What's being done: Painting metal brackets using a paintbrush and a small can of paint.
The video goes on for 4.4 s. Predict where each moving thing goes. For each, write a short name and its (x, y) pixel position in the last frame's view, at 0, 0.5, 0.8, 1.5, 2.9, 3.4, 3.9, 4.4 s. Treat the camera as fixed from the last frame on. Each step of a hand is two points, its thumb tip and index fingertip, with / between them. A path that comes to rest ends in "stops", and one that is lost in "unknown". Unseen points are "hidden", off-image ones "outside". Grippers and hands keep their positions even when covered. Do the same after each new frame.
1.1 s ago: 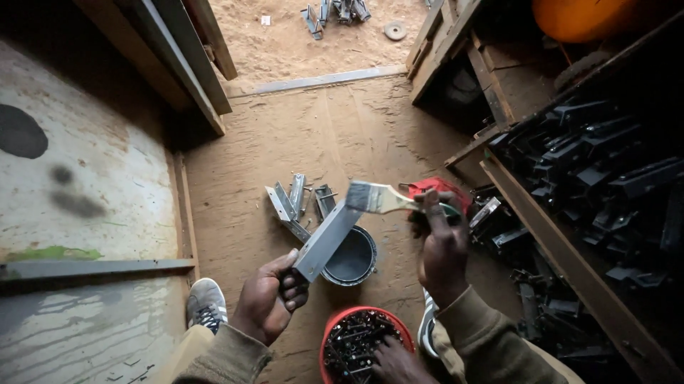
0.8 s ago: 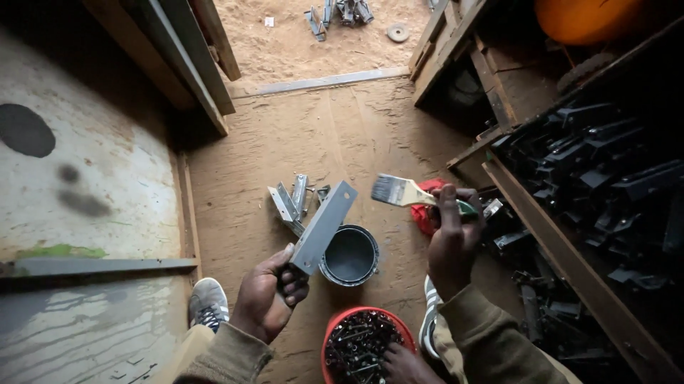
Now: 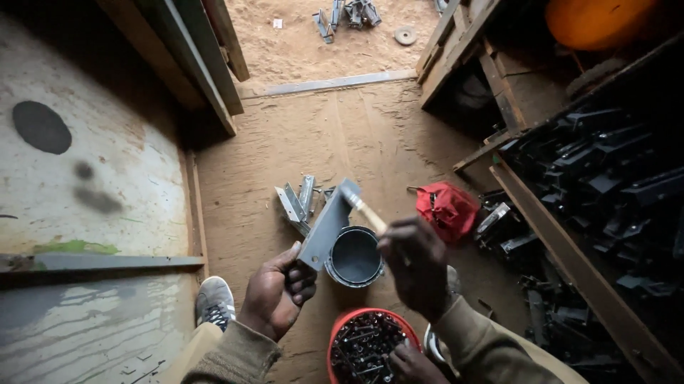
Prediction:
gray metal angle bracket: (328, 225) (320, 222) (322, 226) (334, 227) (338, 228) (342, 230) (344, 232) (345, 237)
wooden paintbrush with green tip: (376, 221) (363, 258) (360, 280) (413, 205) (417, 209) (406, 231) (396, 236) (383, 240)
left hand: (299, 244)/(295, 262) (291, 240)/(283, 262) (293, 242)/(284, 263) (299, 242)/(298, 257) (305, 243)/(304, 255) (315, 248)/(314, 270) (319, 251)/(317, 270) (320, 250)/(314, 272)
right hand: (384, 242)/(385, 243) (375, 276)/(376, 274) (372, 282)/(382, 289) (422, 214)/(423, 215) (422, 215)/(421, 217) (438, 214)/(422, 229) (417, 223)/(408, 232) (387, 238)/(392, 247)

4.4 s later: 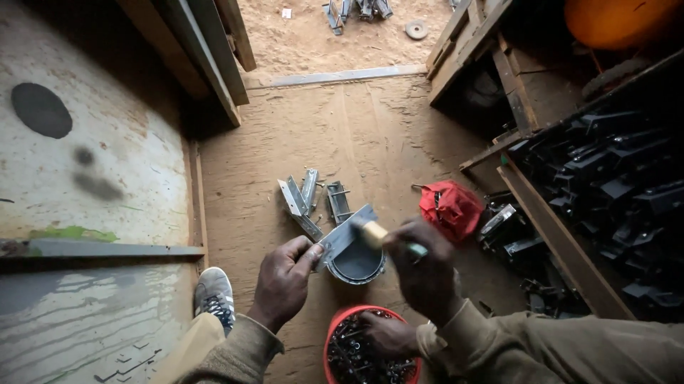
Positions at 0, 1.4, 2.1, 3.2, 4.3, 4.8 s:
gray metal angle bracket: (345, 234) (337, 224) (345, 227) (344, 217) stops
wooden paintbrush with green tip: (385, 239) (373, 261) (408, 238) (444, 198) (389, 253) (432, 207)
right hand: (388, 236)/(394, 246) (360, 278)/(372, 279) (413, 221)/(407, 233) (483, 204)/(459, 208) (402, 247)/(400, 263) (452, 207)/(444, 215)

